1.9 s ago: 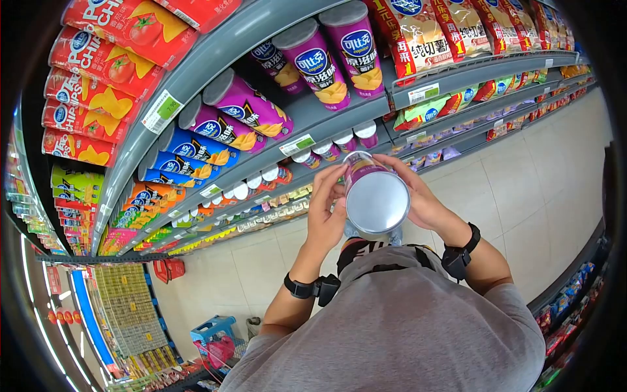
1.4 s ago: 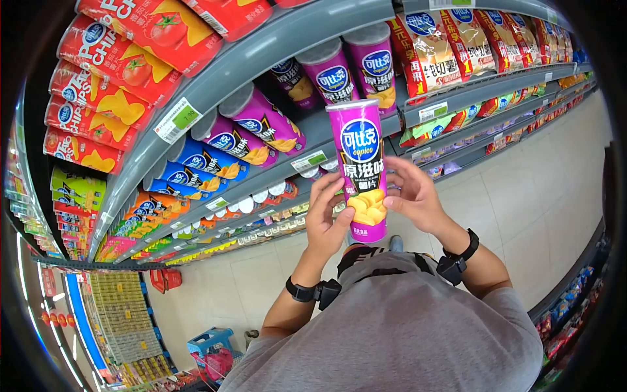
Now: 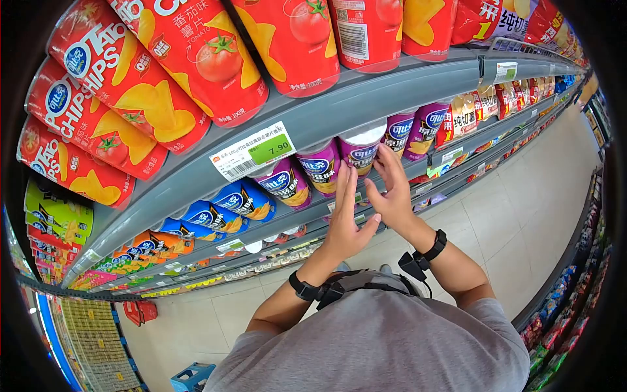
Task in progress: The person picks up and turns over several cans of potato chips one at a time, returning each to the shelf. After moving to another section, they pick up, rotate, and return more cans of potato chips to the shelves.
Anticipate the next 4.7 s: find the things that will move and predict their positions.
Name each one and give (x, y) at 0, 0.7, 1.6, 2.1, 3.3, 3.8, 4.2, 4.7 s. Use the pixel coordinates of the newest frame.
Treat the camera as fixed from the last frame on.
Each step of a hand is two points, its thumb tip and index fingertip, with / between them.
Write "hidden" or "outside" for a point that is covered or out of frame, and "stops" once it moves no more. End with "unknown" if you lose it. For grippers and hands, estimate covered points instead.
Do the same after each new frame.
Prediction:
purple Copico chip can: (397, 134) (397, 134) (407, 164) (414, 236) (316, 316) (287, 327) (289, 335) (353, 311)
left hand: (376, 213)/(353, 167) (365, 220)/(351, 177) (386, 235)/(389, 208) (403, 258)/(412, 239) (312, 323)/(287, 302) (291, 332)/(259, 311) (253, 330)/(270, 311) (329, 290)/(342, 282)
right hand: (368, 181)/(379, 144) (405, 143)/(420, 115) (399, 183)/(408, 142) (422, 223)/(407, 217) (330, 317)/(312, 292) (294, 334)/(285, 304) (300, 335)/(307, 340) (371, 317)/(383, 312)

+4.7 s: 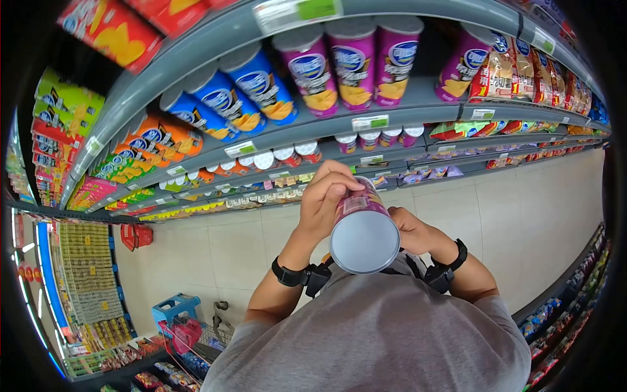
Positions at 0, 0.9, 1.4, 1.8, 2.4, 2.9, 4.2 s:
purple Copico chip can: (363, 223) (468, 161) (459, 110) (449, 72) (431, 67) (429, 62) (429, 62)
purple Copico chip can: (463, 64) (463, 64) (463, 64) (463, 64) (463, 64) (463, 64) (366, 210)
left hand: (343, 186)/(358, 187) (467, 128)/(459, 129) (449, 142)/(435, 117) (443, 107)/(421, 72) (447, 113)/(419, 71) (449, 116)/(426, 76) (334, 214)/(328, 185)
right hand: (383, 235)/(393, 241) (475, 161)/(456, 178) (460, 151)/(449, 126) (447, 101)/(456, 73) (439, 103)/(452, 66) (457, 105)/(459, 77) (399, 199)/(367, 165)

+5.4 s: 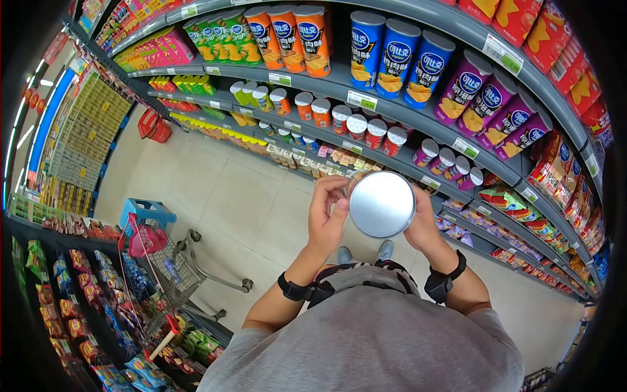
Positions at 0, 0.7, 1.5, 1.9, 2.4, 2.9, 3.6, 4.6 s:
purple Copico chip can: (379, 203) (408, 200) (564, 190) (569, 166) (558, 155) (549, 158) (549, 158) hidden
left hand: (347, 198)/(346, 182) (379, 199)/(377, 179) (529, 205)/(534, 177) (542, 184)/(548, 154) (536, 182)/(542, 151) (433, 206)/(435, 195) (245, 301)/(223, 291) (139, 195)/(156, 184)
right hand: (393, 200)/(383, 173) (421, 202)/(412, 170) (537, 208)/(546, 186) (543, 174)/(550, 159) (531, 162)/(541, 147) (475, 196)/(476, 178) (231, 286)/(237, 303) (185, 201)/(185, 199)

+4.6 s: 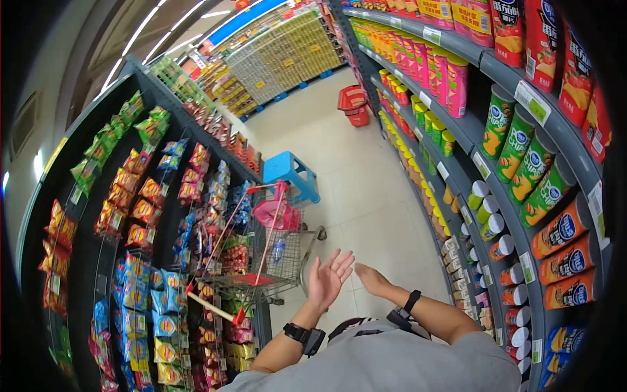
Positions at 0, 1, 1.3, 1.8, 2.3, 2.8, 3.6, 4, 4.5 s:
small red Lay's can with yellow lid: hidden (384, 77) (384, 77) (384, 77) (381, 74) (336, 75) (338, 67) (341, 60) (337, 55)
left hand: (317, 256)/(343, 251) (311, 147)/(329, 147) (312, 131)/(322, 131) (309, 169)/(310, 172) (314, 135)/(316, 139) (320, 79)/(325, 76) (331, 65)/(339, 55) (331, 56)/(343, 54) (332, 57)/(338, 47)
right hand: (354, 274)/(353, 263) (321, 157)/(315, 150) (330, 134)/(329, 129) (372, 75)/(374, 66) (378, 75)/(381, 68) (340, 65)/(341, 70) (347, 66)/(345, 69) (336, 58)/(347, 62) (334, 52)/(346, 56)

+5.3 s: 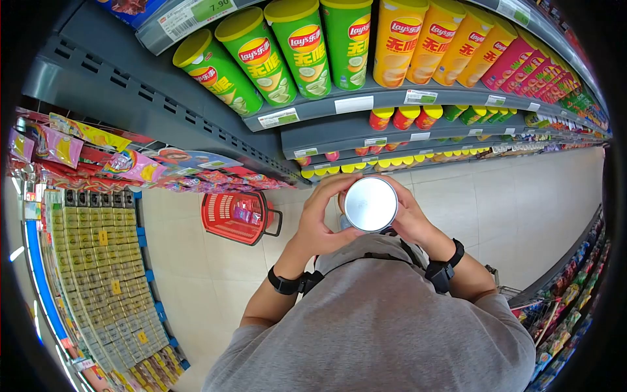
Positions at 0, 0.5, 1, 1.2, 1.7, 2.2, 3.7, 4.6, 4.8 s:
small red Lay's can with yellow lid: (368, 203) (365, 205) (357, 201) (356, 192) (361, 176) (353, 183) (320, 128) stops
small red Lay's can with yellow lid: (380, 118) (380, 118) (380, 118) (380, 118) (380, 118) (380, 118) (378, 122) (428, 216) (457, 216)
left hand: (363, 229)/(354, 180) (359, 229)/(351, 182) (359, 227)/(352, 183) (359, 223)/(358, 191) (352, 205)/(347, 169) (346, 199)/(338, 166) (327, 135)/(315, 123) (432, 232)/(447, 185) (465, 234)/(477, 185)
right hand: (395, 204)/(367, 177) (392, 205)/(365, 175) (382, 201)/(366, 172) (383, 183)/(368, 176) (378, 186)/(378, 156) (365, 188)/(364, 166) (384, 120)/(383, 105) (446, 181)/(426, 183) (487, 214)/(476, 193)

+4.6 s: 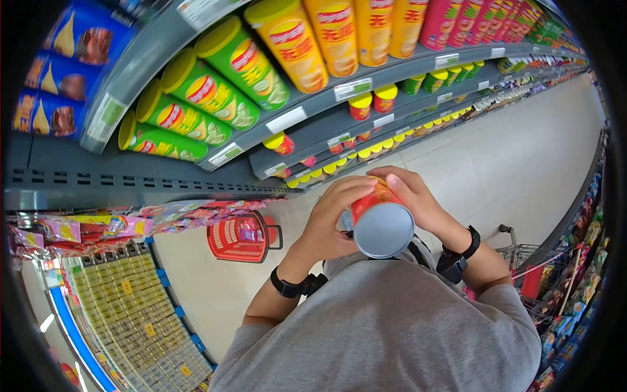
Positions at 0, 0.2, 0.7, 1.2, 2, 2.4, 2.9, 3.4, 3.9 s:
small red Lay's can with yellow lid: (378, 216) (422, 210) (493, 197) (507, 219) (458, 193) (415, 192) (356, 163) (330, 164) (327, 158)
left hand: (378, 235)/(373, 188) (417, 231)/(410, 178) (483, 224)/(465, 177) (493, 241)/(501, 191) (452, 217)/(446, 174) (406, 221)/(406, 166) (335, 201)/(345, 179) (317, 174)/(329, 141) (331, 174)/(323, 146)
right hand: (384, 177)/(370, 181) (439, 204)/(424, 181) (495, 206)/(477, 179) (515, 197)/(480, 193) (466, 190)/(438, 175) (433, 176)/(398, 170) (381, 163)/(380, 135) (351, 170)/(347, 148) (337, 171)/(339, 149)

